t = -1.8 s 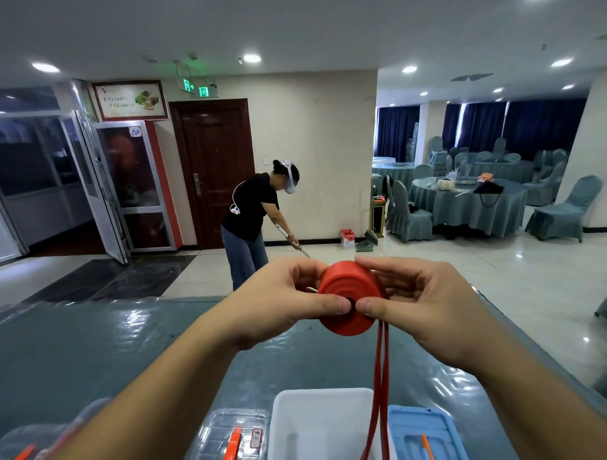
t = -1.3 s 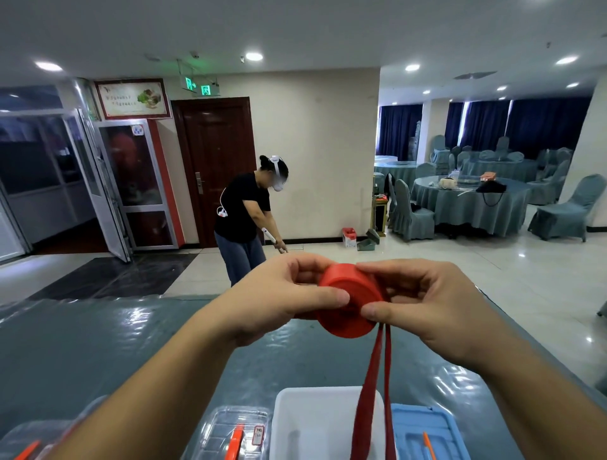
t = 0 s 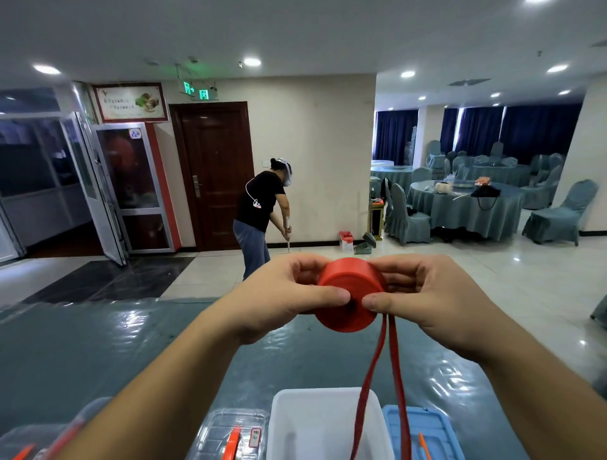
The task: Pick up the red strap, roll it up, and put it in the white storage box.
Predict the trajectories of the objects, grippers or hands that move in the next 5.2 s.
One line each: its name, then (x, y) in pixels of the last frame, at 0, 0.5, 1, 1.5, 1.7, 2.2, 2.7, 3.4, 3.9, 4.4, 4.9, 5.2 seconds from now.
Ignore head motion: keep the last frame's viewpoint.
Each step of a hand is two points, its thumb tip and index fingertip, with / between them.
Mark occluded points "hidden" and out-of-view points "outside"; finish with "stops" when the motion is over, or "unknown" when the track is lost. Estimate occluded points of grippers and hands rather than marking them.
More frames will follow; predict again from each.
red strap: (349, 296) (350, 296) (356, 287) (356, 289) (358, 302) (358, 301) (353, 292) (354, 301) (356, 301) (358, 284) stops
left hand: (349, 296)/(350, 276) (350, 298)/(351, 273) (359, 294)/(365, 267) (352, 295)/(359, 272) (359, 302)/(356, 278) (350, 304)/(352, 284) (350, 288)/(355, 273) (359, 296)/(357, 280) (355, 275)/(351, 280) (353, 279)/(356, 262) (360, 277)/(356, 261) (358, 273)/(361, 269)
right hand: (366, 308)/(356, 270) (365, 303)/(357, 271) (375, 285)/(363, 255) (380, 288)/(365, 265) (372, 302)/(362, 281) (372, 307)/(361, 278) (378, 295)/(363, 266) (373, 300)/(360, 273) (374, 293)/(361, 275) (383, 280)/(367, 258) (386, 280)/(371, 259) (387, 277)/(370, 264)

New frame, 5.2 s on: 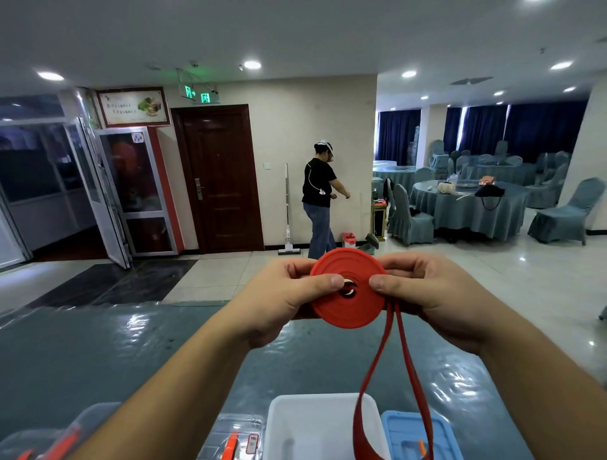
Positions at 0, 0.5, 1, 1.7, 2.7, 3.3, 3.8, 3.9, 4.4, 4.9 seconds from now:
red strap: (348, 289) (345, 293) (346, 296) (350, 298) (357, 301) (362, 295) (362, 300) (360, 291) (361, 280) (365, 276)
left hand: (344, 280)/(349, 276) (348, 284)/(343, 277) (346, 288)/(344, 280) (348, 283)/(344, 283) (357, 294)/(358, 288) (357, 285)/(352, 283) (357, 286)/(355, 286) (353, 279)/(354, 279) (351, 271)/(351, 270) (353, 268)/(355, 268)
right hand: (373, 285)/(359, 271) (371, 286)/(357, 270) (374, 295)/(357, 289) (379, 291)/(363, 278) (392, 303)/(374, 280) (401, 288)/(381, 273) (394, 293)/(380, 261) (394, 290)/(383, 258) (400, 276)/(385, 254) (400, 273)/(389, 248)

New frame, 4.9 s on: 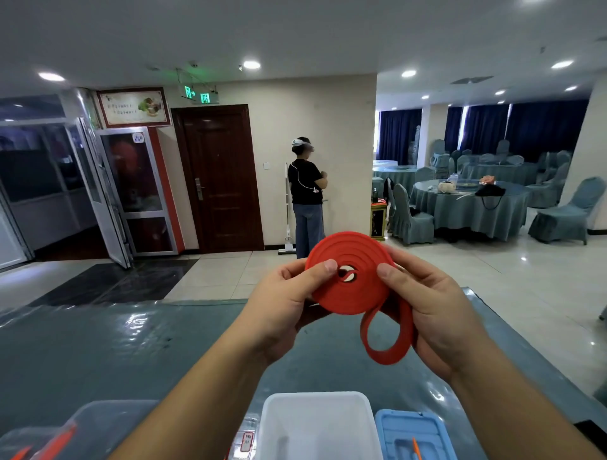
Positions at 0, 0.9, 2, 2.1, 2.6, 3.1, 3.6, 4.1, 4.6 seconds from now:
red strap: (349, 274) (349, 269) (343, 282) (341, 274) (344, 291) (347, 286) (366, 320) (372, 365) (335, 399)
left hand: (336, 266)/(341, 266) (339, 265)/(342, 263) (341, 286)/(339, 277) (337, 276)/(336, 270) (338, 281)/(332, 260) (338, 276)/(331, 266) (360, 307)/(350, 289) (368, 357)/(358, 343) (328, 389)/(324, 382)
right hand: (382, 271)/(373, 246) (383, 264)/(376, 247) (383, 274)/(373, 261) (380, 270)/(372, 256) (373, 289)/(369, 267) (373, 295)/(378, 274) (395, 323)/(390, 309) (398, 367)/(394, 358) (351, 407)/(351, 388)

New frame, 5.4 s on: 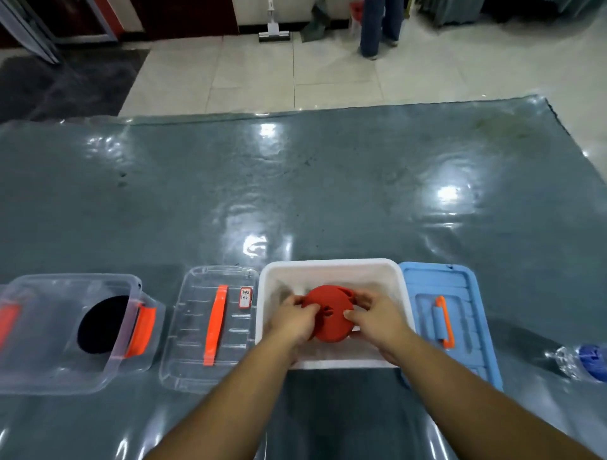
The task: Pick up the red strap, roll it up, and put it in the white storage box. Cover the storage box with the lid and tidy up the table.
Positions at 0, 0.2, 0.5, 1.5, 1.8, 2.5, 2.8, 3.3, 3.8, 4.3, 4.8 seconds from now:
blue lid with orange handle: (446, 323) (446, 323) (446, 323) (446, 323) (446, 323) (446, 323) (446, 323) (451, 330) (470, 335) (452, 293) (348, 300)
left hand: (320, 304)/(314, 301) (320, 304)/(312, 301) (318, 300)/(309, 300) (322, 305)/(309, 305) (318, 313)/(310, 314) (417, 367)/(414, 345) (431, 401)/(430, 383) (388, 407)/(378, 387) (397, 410)/(390, 390) (376, 385)/(373, 369) (254, 319)/(253, 321)
right hand: (347, 314)/(342, 294) (340, 311)/(337, 294) (340, 311)/(336, 293) (346, 308)/(352, 303) (353, 309)/(353, 304) (451, 349)/(447, 325) (477, 368)/(469, 350) (447, 335)/(454, 334) (489, 337)/(481, 341) (489, 288)/(478, 299) (372, 292)/(366, 301)

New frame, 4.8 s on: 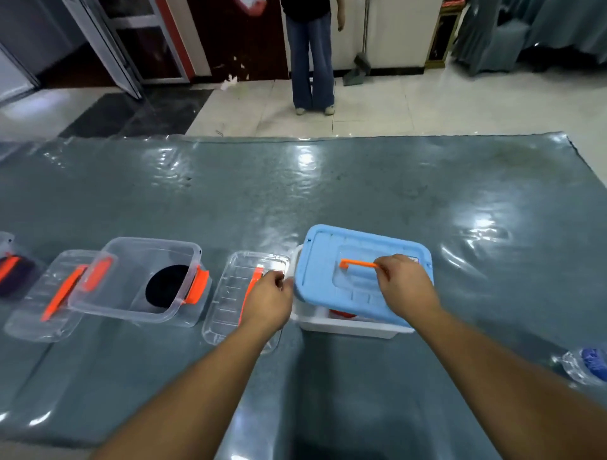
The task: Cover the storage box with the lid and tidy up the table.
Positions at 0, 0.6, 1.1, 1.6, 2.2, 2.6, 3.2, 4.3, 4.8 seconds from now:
blue lid with orange handle: (363, 274) (351, 285) stops
left hand: (287, 277)/(285, 282) (289, 288)/(291, 287) (291, 292)/(292, 291) (292, 291)/(292, 292) (284, 321)/(275, 307) (235, 345)/(231, 326) (153, 365)/(156, 349) (180, 354)/(185, 344) (163, 355)/(173, 342)
right hand: (383, 268)/(378, 275) (396, 280)/(397, 267) (412, 289)/(417, 276) (373, 292)/(382, 266) (352, 296)/(354, 261) (286, 323)/(283, 288) (214, 347)/(227, 330) (242, 295)/(256, 296) (239, 301)/(242, 308)

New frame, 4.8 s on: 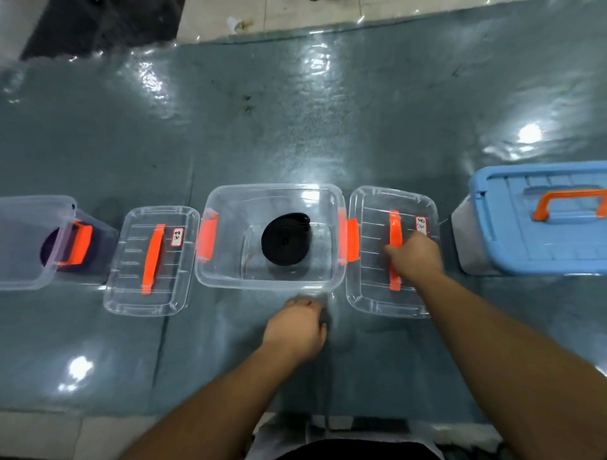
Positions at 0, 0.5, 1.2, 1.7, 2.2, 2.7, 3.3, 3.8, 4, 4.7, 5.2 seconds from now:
clear lid with orange handle: (395, 250) (407, 246) (303, 219) (270, 236) stops
left hand: (323, 322)/(320, 304) (297, 323)/(296, 316) (187, 233)/(199, 229) (207, 237)/(202, 228) (210, 238)/(204, 235) (209, 237)/(207, 238) (208, 237)/(206, 242) (207, 235)/(207, 241) (206, 234)/(207, 241) (197, 280)/(195, 264) (154, 400)/(155, 374)
right hand: (390, 250)/(399, 259) (409, 243)/(408, 256) (297, 219)/(308, 203) (266, 238)/(269, 221) (339, 234)/(351, 220) (334, 229)/(344, 236) (337, 230)/(342, 245) (339, 234)/(339, 246) (339, 232)/(337, 245) (276, 286)/(287, 257) (208, 382)/(216, 359)

